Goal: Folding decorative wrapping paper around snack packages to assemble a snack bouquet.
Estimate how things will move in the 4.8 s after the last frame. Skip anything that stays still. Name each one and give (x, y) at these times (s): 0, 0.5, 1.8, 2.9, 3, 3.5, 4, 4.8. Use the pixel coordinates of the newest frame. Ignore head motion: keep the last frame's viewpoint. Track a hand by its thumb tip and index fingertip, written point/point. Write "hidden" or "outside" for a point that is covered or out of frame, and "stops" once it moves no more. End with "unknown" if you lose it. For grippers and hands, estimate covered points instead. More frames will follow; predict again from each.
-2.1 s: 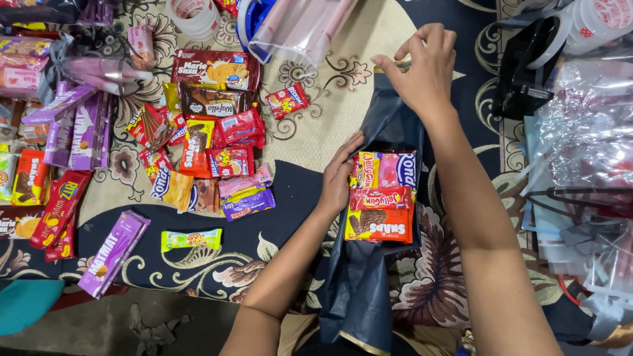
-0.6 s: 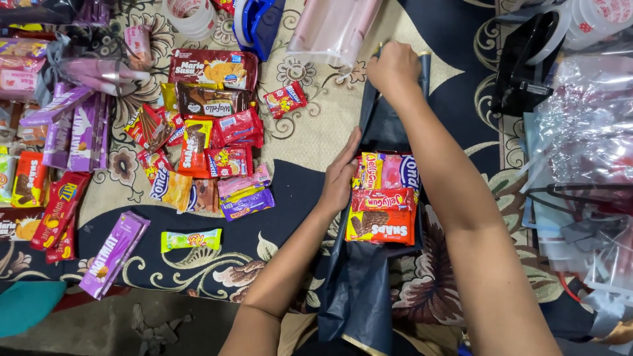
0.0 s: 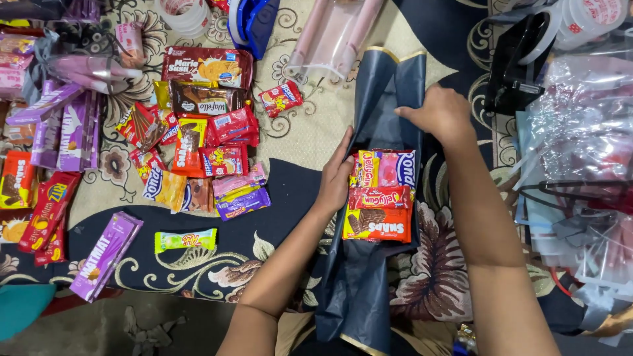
left hand: (351, 157)/(349, 131) (349, 156)/(349, 128) (340, 150)/(347, 125) (340, 135)/(353, 133) (340, 134)/(354, 134) (343, 135)/(359, 143) (348, 139)/(363, 148) (346, 134)/(358, 148)
right hand: (395, 110)/(431, 102) (404, 66)/(403, 52) (364, 150)/(361, 151) (366, 153)/(353, 148) (368, 154)/(353, 148) (368, 152)/(368, 150) (375, 154)/(374, 137) (375, 150)/(372, 147)

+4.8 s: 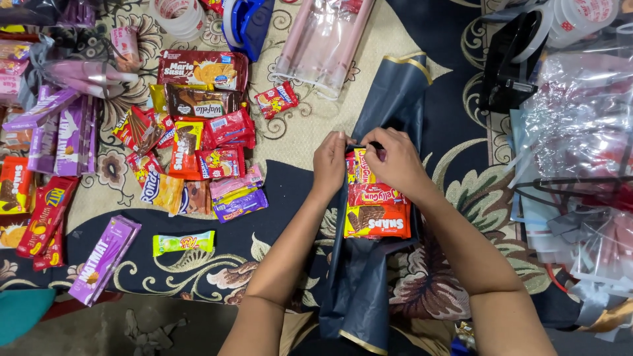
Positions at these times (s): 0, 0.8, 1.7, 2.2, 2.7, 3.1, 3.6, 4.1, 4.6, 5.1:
left hand: (340, 133)/(353, 147) (343, 131)/(353, 144) (335, 131)/(350, 144) (336, 134)/(354, 148) (342, 135)/(357, 146) (365, 154)/(363, 146) (363, 154)/(364, 144) (363, 155)/(365, 145) (363, 156)/(366, 146) (362, 151)/(364, 145)
right hand: (369, 148)/(366, 145) (366, 149)/(360, 139) (371, 149)/(362, 135) (370, 149)/(363, 142) (371, 148)/(366, 146) (387, 137)/(377, 131) (377, 139)/(374, 128) (378, 152)/(373, 146) (397, 126)/(394, 123) (542, 59)/(527, 84)

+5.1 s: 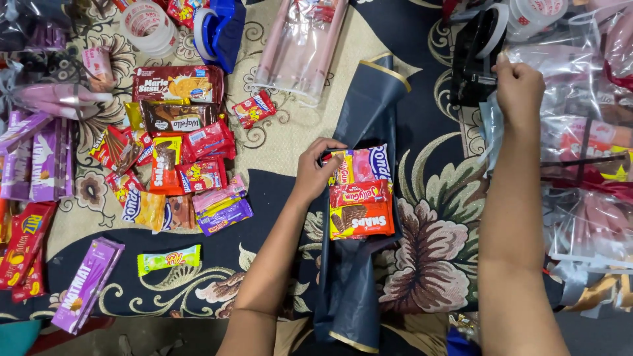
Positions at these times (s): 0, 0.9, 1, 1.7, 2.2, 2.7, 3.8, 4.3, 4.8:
strip of clear tape: hidden (485, 93) (483, 94) (371, 143) (347, 150) (341, 153) hidden hidden hidden
left hand: (340, 155)/(342, 149) (341, 157)/(343, 148) (339, 157)/(344, 149) (340, 161)/(335, 131) (341, 161)/(329, 128) (342, 159)/(346, 146) (331, 150)/(344, 140) (375, 156)/(378, 149) (374, 158)/(376, 150)
right hand: (503, 55)/(491, 79) (484, 99)/(483, 110) (483, 98)/(485, 111) (375, 146)/(382, 133) (352, 154)/(350, 148) (349, 156)/(347, 152) (392, 163)/(384, 154) (393, 162)/(387, 139) (390, 162)/(379, 138)

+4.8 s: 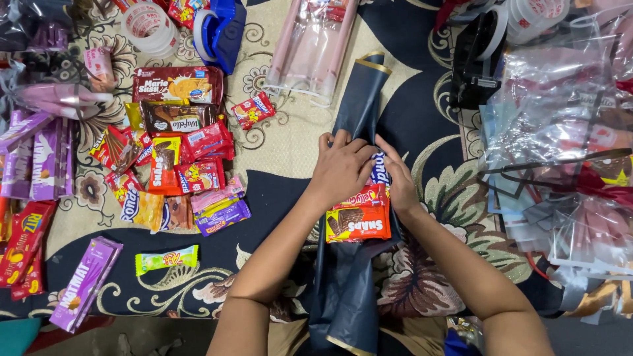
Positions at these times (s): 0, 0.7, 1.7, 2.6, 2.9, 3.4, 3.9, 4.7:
strip of clear tape: hidden hidden hidden hidden hidden (500, 60) (483, 107) (372, 151)
left hand: (373, 162)/(375, 154) (375, 163)/(360, 151) (351, 158)/(357, 152) (351, 162)/(352, 155) (353, 157)/(353, 153) (352, 159)/(351, 154) (353, 159)/(351, 156) (350, 165)/(359, 130)
right hand: (389, 165)/(378, 142) (390, 159)/(378, 142) (386, 161)/(378, 138) (438, 121)/(433, 111) (498, 64)/(496, 84) (500, 72)/(494, 83) (481, 112)/(481, 120) (372, 148)/(382, 145)

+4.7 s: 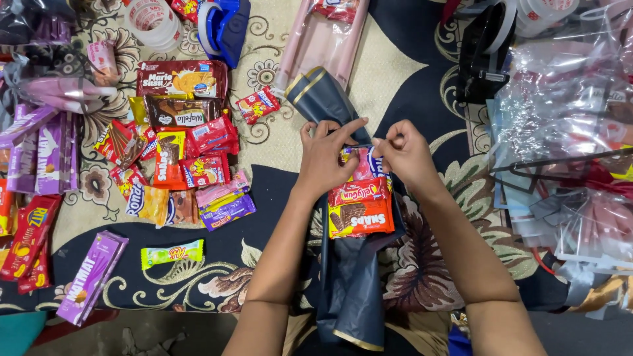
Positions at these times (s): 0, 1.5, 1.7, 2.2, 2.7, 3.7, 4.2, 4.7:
navy wrapping paper with gold trim: (358, 209) (358, 209) (357, 206) (350, 200) (347, 198) (355, 205) (374, 192) (372, 182)
bundle of colorful snack packets: (360, 193) (360, 193) (358, 192) (354, 191) (350, 193) (355, 206) (373, 192) (371, 180)
left hand: (356, 158)/(365, 122) (340, 140)/(354, 118) (316, 161)/(301, 148) (344, 174)/(343, 143) (366, 253)/(368, 247) (316, 206)/(291, 181) (328, 163)/(333, 131) (326, 149)/(332, 120)
right hand: (378, 141)/(388, 138) (393, 156)/(381, 143) (376, 158)/(378, 138) (397, 174)/(403, 169) (342, 163)/(335, 145) (382, 183)/(359, 158) (413, 178)/(406, 155) (410, 153)/(410, 125)

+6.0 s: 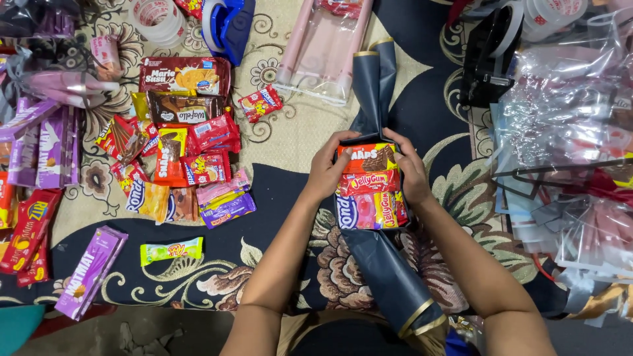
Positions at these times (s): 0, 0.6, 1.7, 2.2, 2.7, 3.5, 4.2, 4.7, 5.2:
left hand: (351, 150)/(358, 136) (364, 148)/(352, 143) (364, 141)/(361, 142) (364, 142)/(361, 140) (369, 139)/(362, 142) (367, 138)/(360, 144) (359, 141)/(373, 125) (362, 138)/(371, 126) (366, 142)/(365, 141)
right hand: (395, 161)/(384, 134) (389, 148)/(396, 135) (402, 141)/(378, 132) (393, 144)/(391, 129) (399, 142)/(401, 141) (397, 123)/(374, 142) (390, 135)/(386, 130) (389, 134)/(389, 130) (382, 136)/(382, 135)

